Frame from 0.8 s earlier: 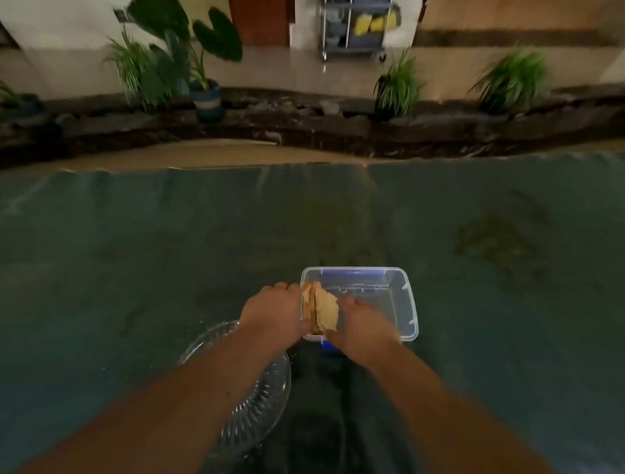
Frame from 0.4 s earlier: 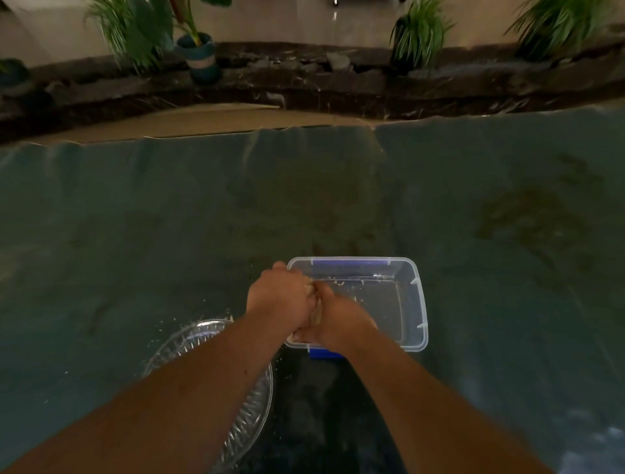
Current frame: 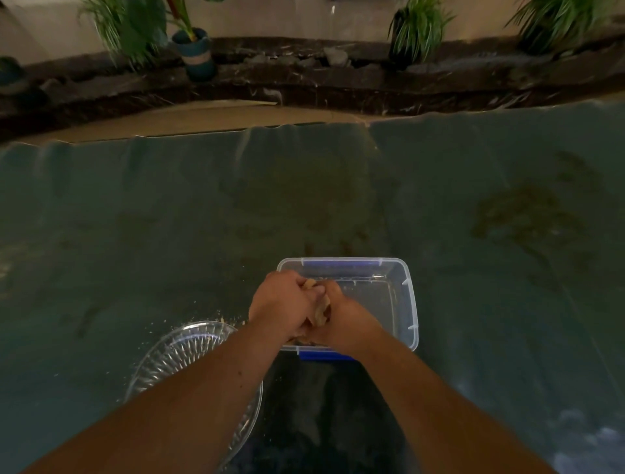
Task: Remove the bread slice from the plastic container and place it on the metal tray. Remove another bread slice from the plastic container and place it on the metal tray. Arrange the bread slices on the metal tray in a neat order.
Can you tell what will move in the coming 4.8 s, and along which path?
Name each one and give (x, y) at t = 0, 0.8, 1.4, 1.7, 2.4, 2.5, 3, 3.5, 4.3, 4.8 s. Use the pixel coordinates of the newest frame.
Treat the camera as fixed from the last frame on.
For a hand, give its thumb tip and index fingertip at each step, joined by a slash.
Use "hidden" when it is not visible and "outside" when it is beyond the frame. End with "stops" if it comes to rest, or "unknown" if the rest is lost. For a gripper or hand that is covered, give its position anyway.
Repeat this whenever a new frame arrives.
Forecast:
bread slice: hidden (259, 283) (165, 372) (165, 371) (155, 362) stops
bread slice: (321, 305) (311, 294) (224, 367) (226, 362) stops
bread slice: hidden (281, 312) (281, 312) (281, 312) (281, 312) (281, 312) (293, 321) (294, 287) (158, 415) (163, 423)
bread slice: hidden (293, 315) (293, 315) (293, 315) (293, 315) (293, 312) (307, 325) (313, 325) (212, 419) (209, 428)
left hand: (321, 282)/(309, 289) (250, 271)/(241, 273) (154, 370)/(142, 340) (174, 414)/(182, 377) (241, 315)/(239, 305) (254, 305)/(252, 295) (297, 295)/(289, 277) (293, 292)/(289, 283) (143, 407)/(154, 375) (162, 402)/(159, 381)
right hand: (294, 329)/(313, 288) (317, 287)/(317, 269) (221, 374)/(243, 330) (208, 402)/(203, 374) (272, 312)/(304, 266) (260, 327)/(295, 268) (305, 306)/(318, 297) (328, 311)/(330, 309) (223, 396)/(213, 370) (216, 396)/(217, 378)

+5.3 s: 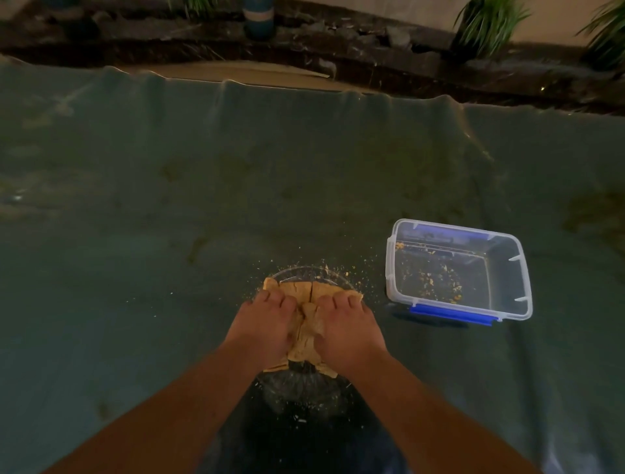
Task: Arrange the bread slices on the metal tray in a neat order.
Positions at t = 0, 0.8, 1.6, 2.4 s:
bread slice: (282, 344) (283, 370) (282, 362) (284, 362)
bread slice: (316, 344) (318, 364) (320, 358) (324, 356)
left hand: (291, 333)/(290, 305) (301, 348)/(297, 316) (290, 360)/(286, 323) (297, 369)/(287, 297)
right hand: (321, 332)/(324, 302) (321, 349)/(321, 320) (329, 359)/(327, 323) (312, 363)/(321, 305)

